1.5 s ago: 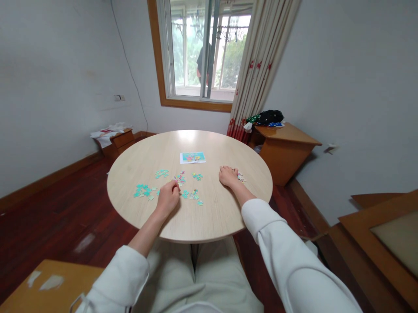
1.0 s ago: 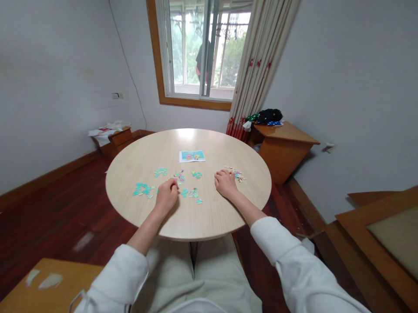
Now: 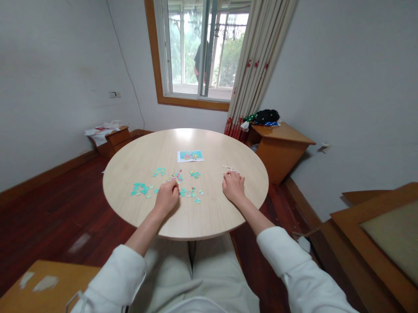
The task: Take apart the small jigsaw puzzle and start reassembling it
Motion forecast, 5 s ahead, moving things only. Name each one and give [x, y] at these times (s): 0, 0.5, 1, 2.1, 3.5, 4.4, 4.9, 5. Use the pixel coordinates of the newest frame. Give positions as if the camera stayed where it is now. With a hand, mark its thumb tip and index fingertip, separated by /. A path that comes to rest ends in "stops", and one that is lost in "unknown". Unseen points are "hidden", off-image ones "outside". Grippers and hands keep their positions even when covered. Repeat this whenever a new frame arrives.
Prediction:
dark-spotted puzzle piece: hidden [209, 185] [198, 190] stops
light patterned puzzle piece: hidden hidden hidden [216, 172] [204, 187] [202, 190] stops
right hand: [226, 180]/[223, 177] [214, 190]/[207, 188] [205, 194]/[196, 191] [217, 174]/[216, 177] [212, 195]/[202, 187] [217, 173]/[213, 172] [221, 177]/[215, 177] [218, 182]/[212, 182]

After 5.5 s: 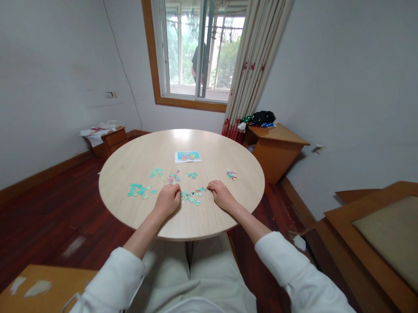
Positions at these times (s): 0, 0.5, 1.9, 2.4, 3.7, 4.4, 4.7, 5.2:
bunch of turquoise patterned puzzle pieces: [192, 197] [192, 197] [192, 197] [192, 197] [192, 197] [191, 193] [197, 183] [201, 175]
multicolored puzzle piece: hidden hidden [210, 184] [207, 185] [199, 177] hidden hidden hidden
left hand: [176, 193]/[180, 195] [176, 192]/[180, 195] [176, 192]/[180, 195] [177, 193]/[181, 196] [176, 192]/[180, 195] [174, 199]/[177, 187] [179, 192]/[179, 181] [183, 178]/[182, 172]
right hand: [212, 189]/[205, 191] [227, 173]/[227, 171] [214, 186]/[209, 186] [212, 189]/[204, 186] [207, 187]/[198, 180] [177, 196]/[181, 181] [185, 183]/[188, 171] [192, 172]/[195, 166]

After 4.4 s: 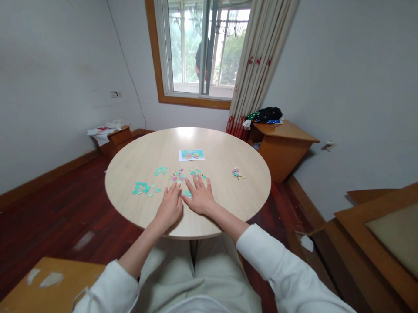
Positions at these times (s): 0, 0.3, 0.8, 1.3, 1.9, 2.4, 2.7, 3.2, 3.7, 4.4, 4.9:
bunch of turquoise patterned puzzle pieces: [195, 192] [200, 182] [205, 173] stops
green patterned puzzle piece: hidden hidden hidden hidden hidden [235, 166] [227, 168] [223, 176] [216, 179] stops
pink patterned puzzle piece: hidden hidden hidden hidden hidden hidden hidden hidden hidden [237, 171] [228, 171]
left hand: [178, 197]/[181, 185] [182, 191]/[183, 180] [187, 177]/[186, 170] [185, 175]/[185, 171] [192, 186]/[194, 189] [195, 192]/[196, 197] stops
right hand: [181, 195]/[185, 179] [189, 182]/[192, 170] [196, 171]/[199, 164] [195, 170]/[197, 163] [233, 170]/[236, 167] [237, 168]/[235, 167] [228, 167]/[227, 171] [224, 175]/[223, 177] [223, 183]/[216, 181] [238, 171]/[237, 173] [231, 171]/[230, 173]

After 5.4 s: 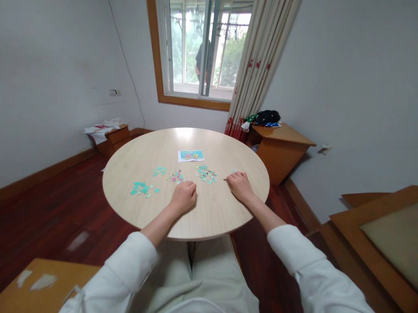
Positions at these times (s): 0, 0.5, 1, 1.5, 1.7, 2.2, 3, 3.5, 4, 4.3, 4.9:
pink patterned puzzle piece: [225, 179] [200, 190] [183, 180] hidden hidden hidden hidden hidden hidden hidden hidden
multicolored puzzle piece: hidden hidden hidden hidden [233, 172] [223, 172] [204, 175] [203, 175] [203, 176] hidden hidden
left hand: [192, 190]/[194, 195] [171, 178]/[174, 182] [171, 178]/[174, 183] [174, 179]/[177, 184] stops
right hand: [228, 180]/[228, 182] [203, 199]/[200, 195] [181, 182]/[183, 174] [234, 172]/[234, 173] [233, 172]/[232, 175] [225, 176]/[221, 176] [202, 176]/[203, 177] [203, 176]/[203, 177] [203, 175]/[203, 177] [226, 169]/[221, 169] [240, 175]/[237, 175]

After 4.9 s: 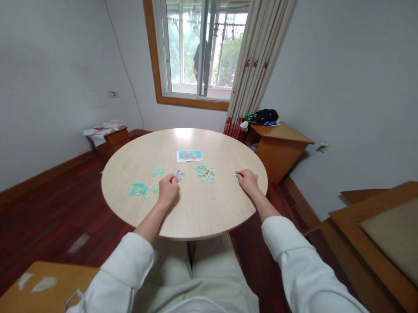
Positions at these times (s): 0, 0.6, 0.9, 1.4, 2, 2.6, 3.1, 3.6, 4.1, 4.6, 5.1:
pink puzzle piece: [236, 174] [233, 172] [224, 169] [217, 191] [187, 181] [188, 179] hidden hidden hidden hidden hidden
whitish puzzle piece: hidden hidden hidden hidden hidden hidden hidden [233, 174] [228, 179] [204, 195] [193, 193]
left hand: [173, 180]/[177, 185] [169, 178]/[173, 182] [167, 178]/[172, 182] [166, 178]/[170, 181] [166, 177]/[169, 181] [166, 178]/[170, 181] [190, 189]/[194, 185] [184, 184]/[188, 184] [177, 182]/[182, 184] [200, 193]/[200, 194] [190, 194]/[190, 196]
right hand: [238, 175]/[236, 174] [235, 171]/[233, 172] [226, 170]/[223, 171] [220, 193]/[218, 198] [192, 189]/[185, 182] [216, 178]/[213, 172] [241, 176]/[241, 175] [235, 173]/[233, 176] [233, 180]/[228, 179] [214, 200]/[204, 197] [208, 198]/[196, 193]

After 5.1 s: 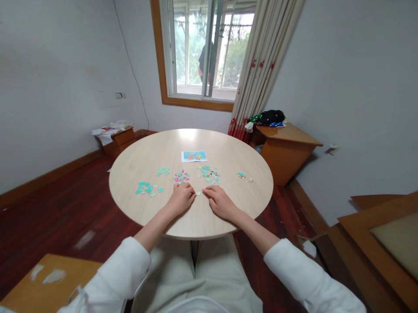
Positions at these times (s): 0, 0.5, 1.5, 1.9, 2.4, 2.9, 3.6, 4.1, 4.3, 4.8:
turquoise puzzle piece: hidden hidden [238, 174] [237, 174] [238, 173] [205, 180] [197, 183] stops
left hand: [194, 194]/[194, 196] [192, 200]/[191, 202] [193, 185]/[194, 182] [200, 190]/[201, 191] [200, 189]/[202, 191] [203, 180]/[203, 185] [198, 182]/[195, 185] [197, 180]/[194, 184] stops
right hand: [212, 198]/[201, 193] [213, 198]/[201, 189] [239, 174]/[239, 176] [239, 173]/[238, 175] [240, 173]/[238, 173] [208, 180]/[205, 180] [202, 183]/[199, 182] [205, 183]/[207, 181] stops

